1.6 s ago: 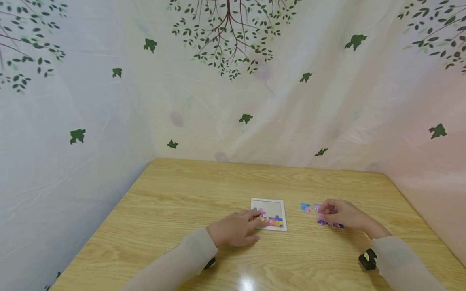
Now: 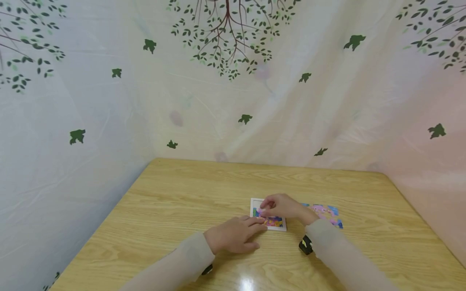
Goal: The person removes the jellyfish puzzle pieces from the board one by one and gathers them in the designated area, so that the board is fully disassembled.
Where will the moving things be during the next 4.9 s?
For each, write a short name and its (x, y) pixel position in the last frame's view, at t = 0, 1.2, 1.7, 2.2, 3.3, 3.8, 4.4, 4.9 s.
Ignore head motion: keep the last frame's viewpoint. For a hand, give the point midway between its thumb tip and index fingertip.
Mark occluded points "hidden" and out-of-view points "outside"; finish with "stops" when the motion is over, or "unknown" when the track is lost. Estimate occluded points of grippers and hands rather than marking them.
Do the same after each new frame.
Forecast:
green and pink puzzle piece: (258, 213) (258, 212) (258, 212) (263, 208) (305, 216) stops
right hand: (262, 211) (262, 211) (260, 210) (266, 207) (306, 216) (306, 217) (305, 215) (302, 211)

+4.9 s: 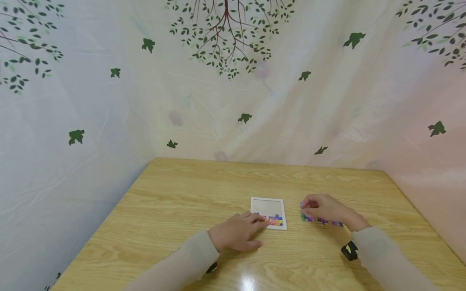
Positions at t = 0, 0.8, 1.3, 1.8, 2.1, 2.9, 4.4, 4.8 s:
blue and orange corner puzzle piece: (278, 221) (278, 221) (279, 221) (279, 221) (279, 220) (279, 219) (342, 234) (342, 235)
right hand: (302, 210) (279, 219) (279, 220) (278, 220) (278, 221) (279, 218) (343, 231) (341, 232)

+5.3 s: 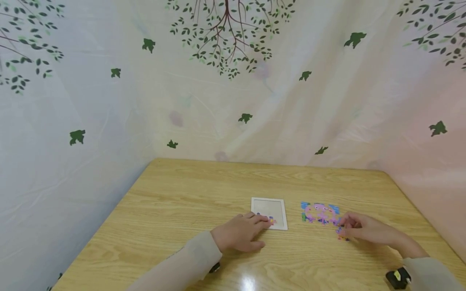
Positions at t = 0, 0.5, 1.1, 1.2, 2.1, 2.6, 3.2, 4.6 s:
pink and orange edge puzzle piece: (271, 221) (271, 221) (271, 221) (271, 221) (269, 220) (269, 220) (269, 219) (305, 221)
right hand: (341, 227) (324, 220) (289, 217) (284, 217) (273, 220) (273, 221) (272, 220) (306, 219)

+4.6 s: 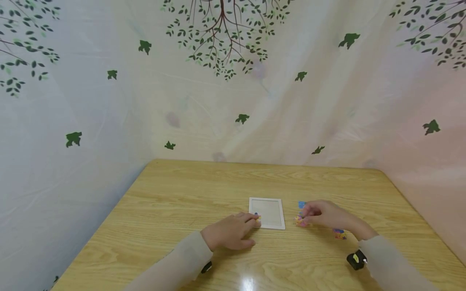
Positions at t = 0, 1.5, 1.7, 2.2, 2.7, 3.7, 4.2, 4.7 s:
pink and orange edge puzzle piece: (302, 221) (322, 231) stops
right hand: (303, 218) (324, 229) (324, 229) (325, 228) (324, 228) (285, 218) (264, 215) (260, 216)

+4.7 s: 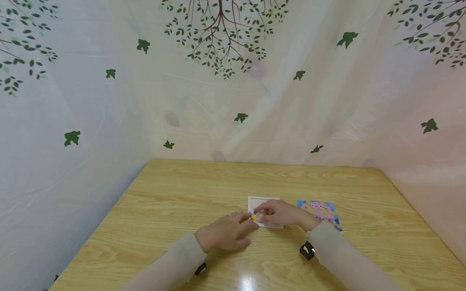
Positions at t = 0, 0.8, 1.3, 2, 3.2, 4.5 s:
yellow and blue corner puzzle piece: (255, 217) (254, 218) (254, 217) (262, 215) (305, 228) (305, 228)
right hand: (258, 215) (257, 217) (256, 216) (264, 211) (303, 220) (302, 223)

